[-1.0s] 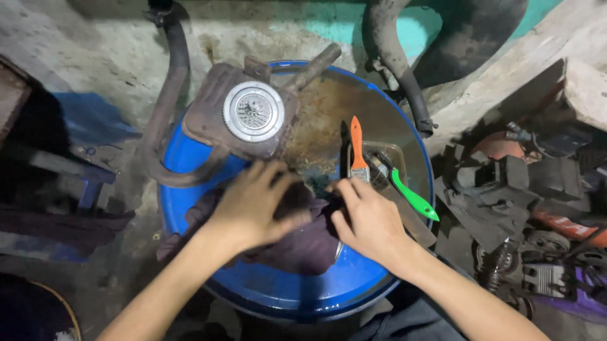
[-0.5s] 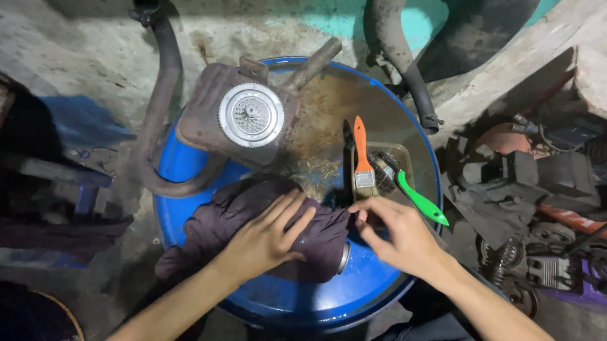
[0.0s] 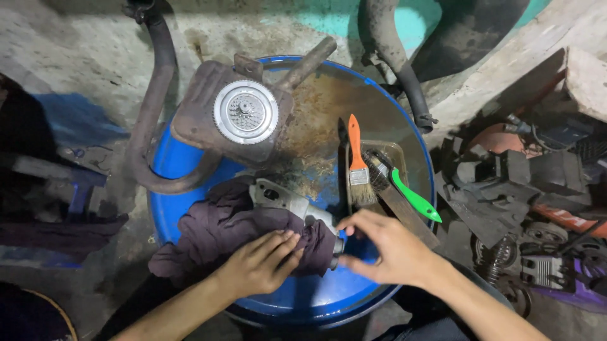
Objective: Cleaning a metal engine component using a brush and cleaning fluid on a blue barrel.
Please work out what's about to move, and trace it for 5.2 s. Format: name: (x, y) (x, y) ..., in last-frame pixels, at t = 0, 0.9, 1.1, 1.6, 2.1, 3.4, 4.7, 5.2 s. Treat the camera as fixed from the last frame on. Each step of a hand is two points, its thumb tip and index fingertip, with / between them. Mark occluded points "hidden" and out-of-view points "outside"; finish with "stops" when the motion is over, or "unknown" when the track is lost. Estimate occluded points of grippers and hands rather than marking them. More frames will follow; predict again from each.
silver metal engine cover: (296, 208) (296, 211) (294, 210) (310, 206) (309, 202) (311, 194) (298, 179) (303, 190)
dark purple rag: (242, 232) (225, 239) (238, 249) stops
small black brush: hidden hidden hidden hidden hidden hidden (386, 215) (322, 200)
left hand: (294, 259)/(299, 252) (283, 267)/(280, 244) (277, 237)/(256, 170) (285, 216)/(285, 170) (280, 194)/(278, 177) (273, 191)/(276, 179) (276, 170)/(261, 150) (299, 184)/(292, 175)
right hand: (340, 261)/(336, 232) (344, 244)/(339, 214) (341, 224)/(340, 204) (373, 182)/(355, 178) (372, 173)/(362, 172) (374, 196)/(372, 165) (382, 219)/(374, 212) (332, 212)/(334, 215)

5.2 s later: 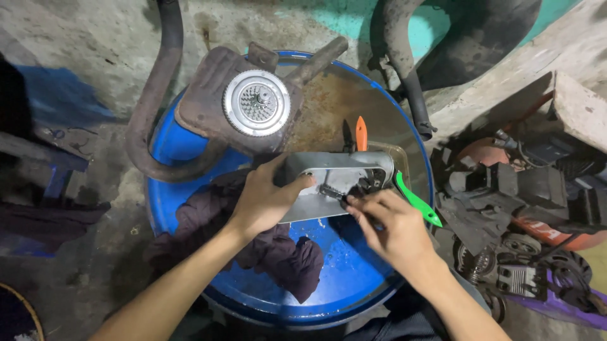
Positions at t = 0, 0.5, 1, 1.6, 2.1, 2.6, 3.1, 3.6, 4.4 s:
silver metal engine cover: (327, 184) (324, 193) (332, 201) (329, 205) (333, 204) (332, 204) (341, 203) (335, 198) (331, 194)
small black brush: (340, 196) (339, 200) (329, 194) (322, 197) hidden hidden hidden (333, 210) (324, 201)
left hand: (323, 177)/(311, 168) (315, 175)/(309, 177) (334, 170)/(326, 175) (337, 174)/(328, 183) (338, 176)/(330, 188) (328, 177)/(314, 179) (339, 186)/(316, 175) (331, 173)/(331, 182) (329, 180)/(315, 190)
right hand: (350, 208)/(351, 211) (343, 212)/(342, 216) (330, 205)/(323, 197) (339, 203)/(333, 204) (322, 208)/(321, 214) (328, 208)/(328, 213) (317, 220)/(318, 220) (340, 222)/(339, 212) (323, 217)/(328, 211)

